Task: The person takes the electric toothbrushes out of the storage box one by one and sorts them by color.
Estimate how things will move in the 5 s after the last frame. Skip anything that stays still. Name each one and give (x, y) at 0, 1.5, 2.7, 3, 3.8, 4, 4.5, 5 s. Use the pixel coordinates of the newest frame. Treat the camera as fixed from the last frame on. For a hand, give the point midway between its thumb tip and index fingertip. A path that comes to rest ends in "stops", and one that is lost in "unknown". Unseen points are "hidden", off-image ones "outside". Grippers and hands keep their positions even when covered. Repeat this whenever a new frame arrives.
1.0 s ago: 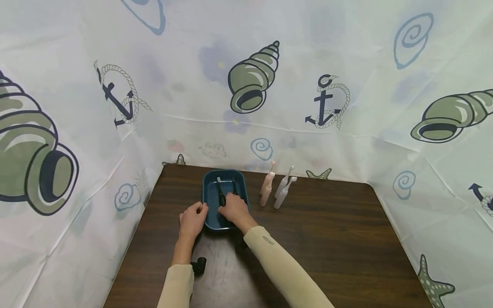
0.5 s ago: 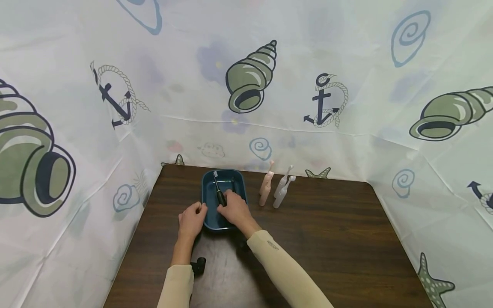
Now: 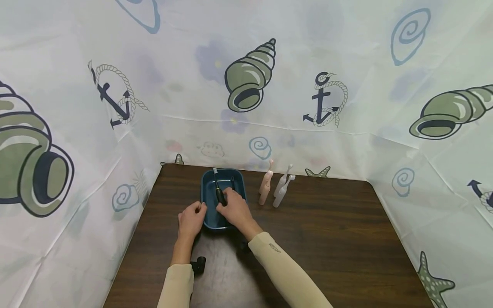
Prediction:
black electric toothbrush: (220, 193) (231, 185) (252, 191) (263, 194) (277, 195) (281, 196) (289, 196) (297, 195)
right hand: (215, 198) (225, 192) (245, 196) (255, 196) (270, 198) (274, 198) (282, 199) (289, 198)

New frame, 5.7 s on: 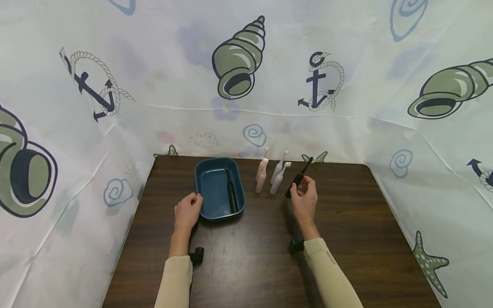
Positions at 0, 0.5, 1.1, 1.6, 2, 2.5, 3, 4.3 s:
black electric toothbrush: (298, 178) (297, 176) (295, 174) (294, 173) (294, 172) (293, 174) (292, 169) (292, 169)
right hand: (291, 181) (290, 178) (288, 175) (287, 173) (287, 173) (287, 174) (291, 175) (281, 175)

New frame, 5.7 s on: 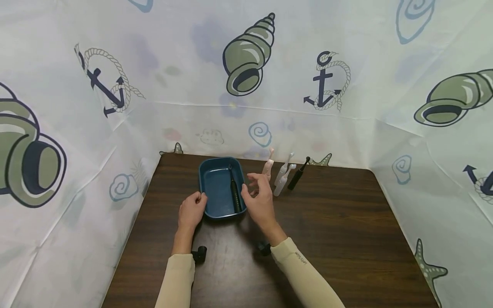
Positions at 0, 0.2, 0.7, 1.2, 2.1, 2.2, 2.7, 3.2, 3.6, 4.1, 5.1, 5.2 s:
black electric toothbrush: (234, 190) (234, 190) (234, 190) (234, 190) (231, 171) (232, 171) (228, 172) (226, 172) (225, 172) (230, 166) (252, 169) (253, 169)
right hand: (238, 181) (232, 180) (221, 173) (220, 176) (224, 181) (224, 182) (224, 182) (222, 180) (222, 177) (226, 173) (244, 177) (245, 177)

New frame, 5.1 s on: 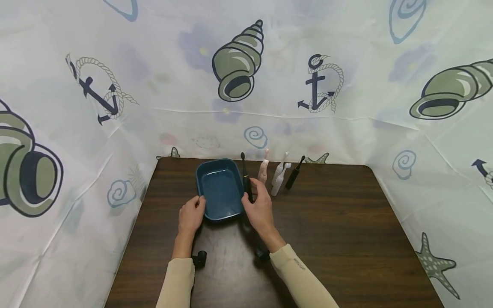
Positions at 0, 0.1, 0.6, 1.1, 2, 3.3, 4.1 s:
black electric toothbrush: (247, 182) (249, 183) (260, 184) (276, 185) (295, 186) stops
right hand: (240, 186) (242, 187) (253, 187) (268, 188) (287, 189) stops

